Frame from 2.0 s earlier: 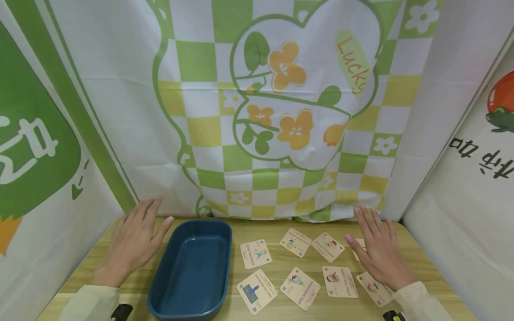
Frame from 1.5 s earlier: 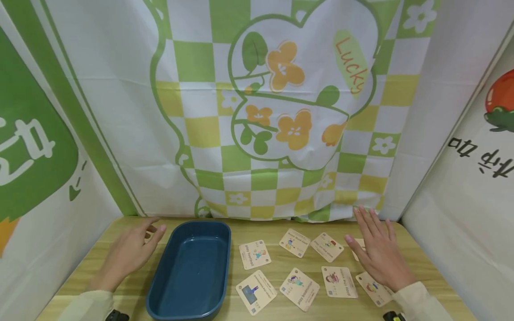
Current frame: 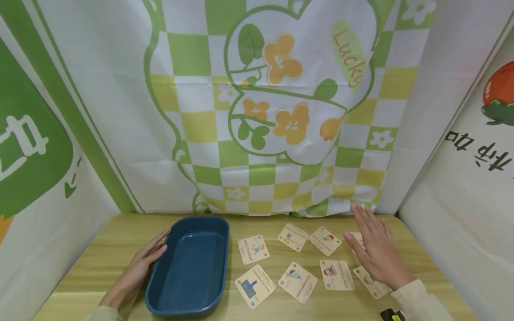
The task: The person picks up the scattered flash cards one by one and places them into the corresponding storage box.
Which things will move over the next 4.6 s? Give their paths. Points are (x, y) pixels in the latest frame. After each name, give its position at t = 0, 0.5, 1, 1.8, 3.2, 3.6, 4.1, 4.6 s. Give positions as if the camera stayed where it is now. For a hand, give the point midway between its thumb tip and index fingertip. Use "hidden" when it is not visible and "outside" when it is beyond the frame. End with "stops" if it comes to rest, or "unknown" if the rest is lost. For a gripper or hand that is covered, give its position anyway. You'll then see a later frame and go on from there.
flash card with a child in blue: (373, 281) (373, 281) (373, 281) (373, 281) (373, 275) (374, 276) (377, 275) (376, 268)
right hand: (340, 218) (346, 221) (355, 232) (367, 262) (366, 274) (369, 272) (376, 265) (377, 264)

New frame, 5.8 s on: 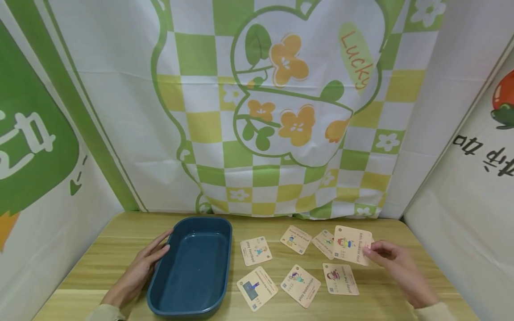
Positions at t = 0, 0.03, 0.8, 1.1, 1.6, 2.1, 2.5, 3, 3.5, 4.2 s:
flash card with a child in blue: (353, 245) (351, 245) (316, 237) (302, 235) (282, 235) (262, 240) (250, 241) (241, 245) (230, 248) (224, 258)
right hand: (353, 247) (352, 247) (318, 239) (306, 237) (286, 237) (266, 239) (256, 241) (246, 243) (237, 246) (228, 254)

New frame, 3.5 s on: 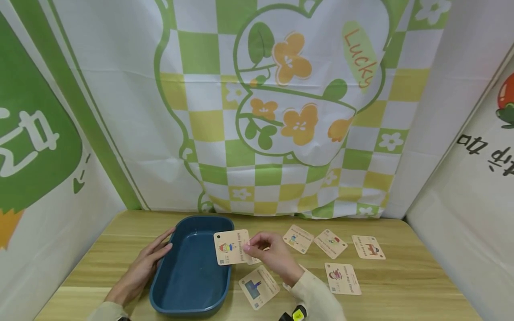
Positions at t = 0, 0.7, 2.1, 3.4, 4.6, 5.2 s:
flash card with a child in blue: (232, 247) (226, 256) (207, 269) stops
right hand: (239, 245) (230, 253) (251, 259) (309, 255) (350, 245) (358, 243)

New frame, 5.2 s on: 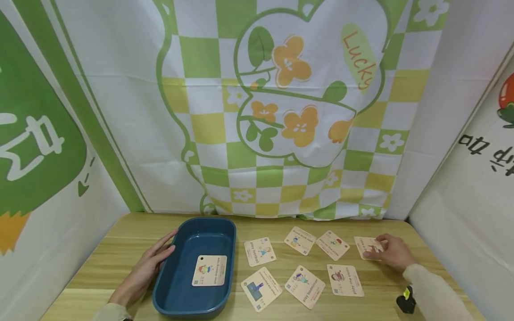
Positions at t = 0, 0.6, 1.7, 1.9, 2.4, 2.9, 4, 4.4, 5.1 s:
"take a break" flash card: (370, 249) (370, 249) (375, 254) (377, 255) (382, 256) (384, 258) (382, 252) (371, 243) (348, 233)
right hand: (360, 244) (359, 243) (367, 250) (368, 253) (378, 251) (386, 250) (383, 246) (373, 238) (350, 230)

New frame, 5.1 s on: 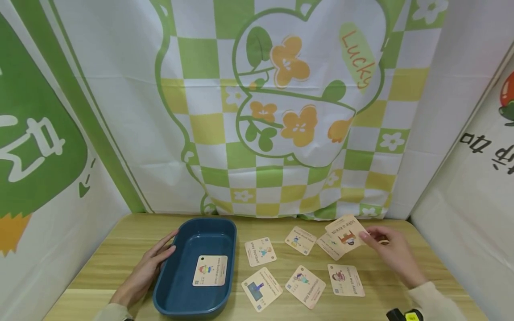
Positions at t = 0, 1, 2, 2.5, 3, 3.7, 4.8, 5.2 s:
"take a break" flash card: (348, 233) (306, 232) (266, 236) (250, 241) (236, 245) (227, 254) (207, 289) (207, 289)
right hand: (351, 230) (311, 230) (272, 233) (256, 236) (242, 239) (230, 250) (234, 255) (250, 255)

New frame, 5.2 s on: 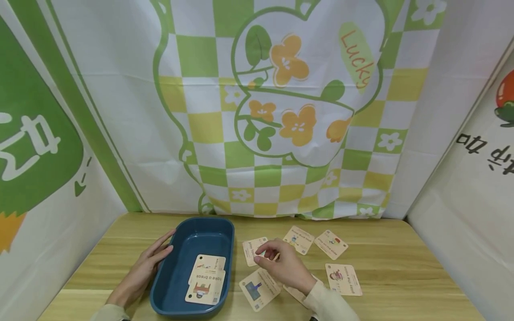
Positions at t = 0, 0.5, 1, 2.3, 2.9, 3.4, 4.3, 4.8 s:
right hand: (248, 254) (270, 255) (291, 258) (333, 276) (334, 277) (335, 276) (336, 276) (343, 269)

